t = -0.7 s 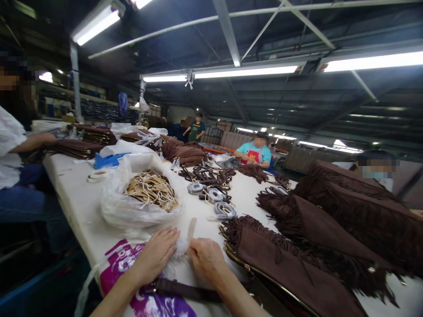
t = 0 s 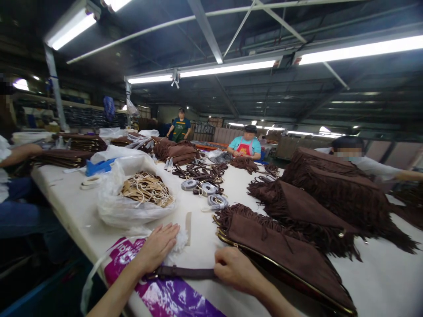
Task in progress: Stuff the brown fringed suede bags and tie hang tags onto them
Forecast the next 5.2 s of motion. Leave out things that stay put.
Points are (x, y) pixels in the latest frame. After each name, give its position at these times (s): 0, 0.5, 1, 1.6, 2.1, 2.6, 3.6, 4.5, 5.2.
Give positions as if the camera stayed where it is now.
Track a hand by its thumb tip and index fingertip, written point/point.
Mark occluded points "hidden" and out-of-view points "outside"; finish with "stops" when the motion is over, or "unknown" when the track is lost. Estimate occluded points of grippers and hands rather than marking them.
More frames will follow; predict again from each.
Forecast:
brown fringed suede bag: (281, 255) (281, 255) (281, 255) (281, 255) (281, 255) (278, 242) (269, 231) stops
left hand: (176, 240)/(182, 229) (175, 239)/(182, 230) (176, 240)/(183, 232) (242, 293)/(250, 292) outside (281, 262)/(292, 249) (291, 253)/(293, 252) (304, 254)/(312, 251) (303, 244)/(306, 243)
right hand: (223, 270)/(224, 276) (232, 276)/(237, 282) (235, 287)/(244, 300) unknown

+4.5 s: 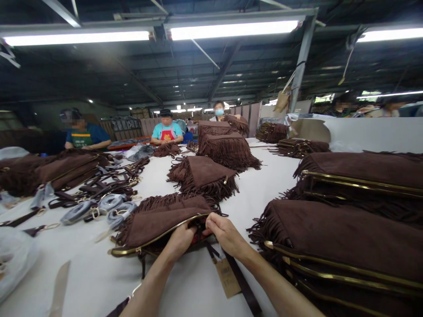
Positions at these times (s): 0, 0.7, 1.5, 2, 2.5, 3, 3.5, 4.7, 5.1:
brown fringed suede bag: (165, 225) (166, 225) (162, 228) (161, 229) (160, 229) (162, 237) (169, 234) stops
coiled strap in plastic wrap: (122, 214) (122, 214) (122, 214) (122, 214) (121, 216) (171, 233) (167, 227) (178, 227) (176, 229)
left hand: (195, 227)/(203, 217) (193, 217)/(198, 213) (191, 230)/(199, 231) (150, 220)/(158, 222) (115, 221)/(116, 220) (180, 217)/(182, 216) (188, 219)/(191, 216) (181, 225)/(190, 224) (175, 230)/(180, 236)
right hand: (207, 222)/(209, 230) (212, 228)/(209, 236) (200, 235)/(195, 227) unknown

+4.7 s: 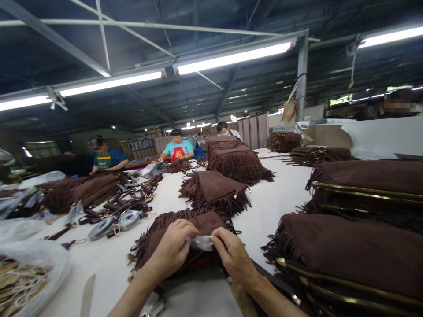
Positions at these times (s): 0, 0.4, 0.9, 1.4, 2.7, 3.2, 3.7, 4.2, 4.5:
coiled strap in plastic wrap: (192, 242) (190, 244) (175, 242) (175, 245) (182, 246) stops
left hand: (193, 239)/(202, 238) (189, 245)/(193, 251) (207, 242)/(204, 251) (197, 229)/(201, 231) (208, 225)/(210, 233) (212, 230)/(213, 234) (218, 237)/(214, 230) (218, 240)/(214, 235) (216, 244)/(215, 243)
right hand: (215, 236)/(216, 247) (215, 235)/(217, 246) (217, 235)/(219, 245) (219, 229)/(219, 228) (221, 232)/(220, 236) (218, 230)/(219, 229) (219, 233)/(218, 241) (218, 235)/(218, 245) (219, 239)/(223, 253)

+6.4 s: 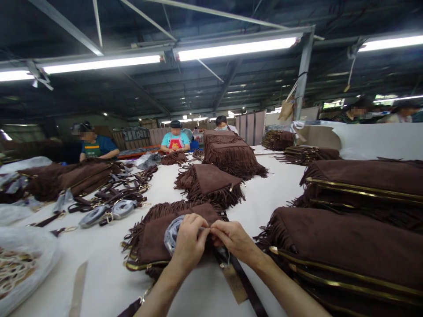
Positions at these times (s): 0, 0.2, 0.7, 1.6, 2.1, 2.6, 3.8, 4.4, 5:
brown fringed suede bag: (172, 236) (172, 236) (172, 236) (164, 240) (166, 252) (166, 257) (140, 244) (335, 223) (340, 231)
brown fringed suede bag: hidden hidden hidden hidden (141, 227) (141, 227) (141, 227) (163, 231) (166, 232)
coiled strap in plastic wrap: (176, 234) (182, 236) (202, 254) (197, 240) hidden hidden hidden hidden hidden
left hand: (203, 225)/(204, 226) (176, 225)/(171, 215) (208, 279)/(220, 267) (171, 243)/(176, 249) (175, 251)/(176, 263) (149, 313)/(156, 295) unknown
right hand: (212, 227)/(212, 236) (210, 222)/(207, 228) (211, 237)/(205, 247) (202, 251)/(204, 228) (182, 256)/(177, 250) (188, 268)/(184, 270) (176, 225)/(182, 216) (384, 241)/(352, 226) (232, 258)/(216, 240)

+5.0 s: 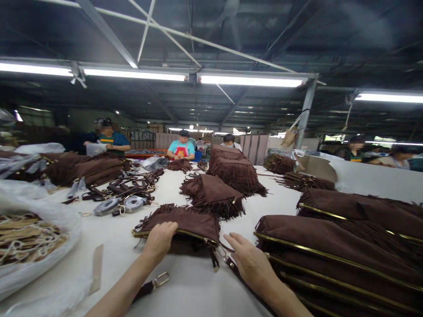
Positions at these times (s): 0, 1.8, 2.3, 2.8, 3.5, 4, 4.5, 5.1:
brown fringed suede bag: (180, 227) (181, 240) stops
kraft hang tag with string: hidden hidden hidden hidden hidden (37, 216) (106, 189) (197, 217)
left hand: (172, 231)/(175, 234) outside/(70, 296) outside outside/(4, 272) outside outside (33, 252)/(53, 243) (153, 237)/(141, 251)

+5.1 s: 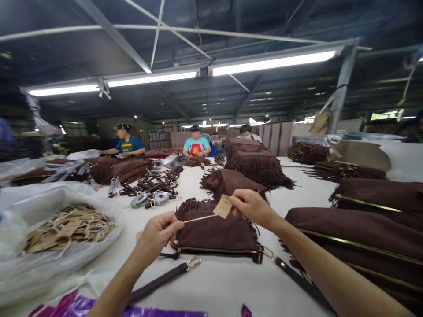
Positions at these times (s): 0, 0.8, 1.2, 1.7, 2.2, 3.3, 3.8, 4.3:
brown fringed suede bag: (217, 232) (217, 232) (217, 232) (206, 228) stops
kraft hang tag with string: (223, 207) hidden hidden (292, 280) (277, 248) (280, 255) (279, 253) (275, 249)
left hand: (186, 224)/(178, 235) (251, 245)/(247, 258) (266, 244)/(270, 252) (246, 220)/(242, 227) (248, 217)/(245, 223) (250, 222)/(248, 226) (249, 228)/(244, 231) (253, 219)/(252, 225)
right hand: (230, 199)/(233, 207) (270, 272)/(274, 286) (307, 283)/(316, 300) (262, 232)/(260, 239) (261, 222)/(260, 229) (251, 231)/(250, 233) (256, 227)/(255, 231) (256, 224)/(255, 230)

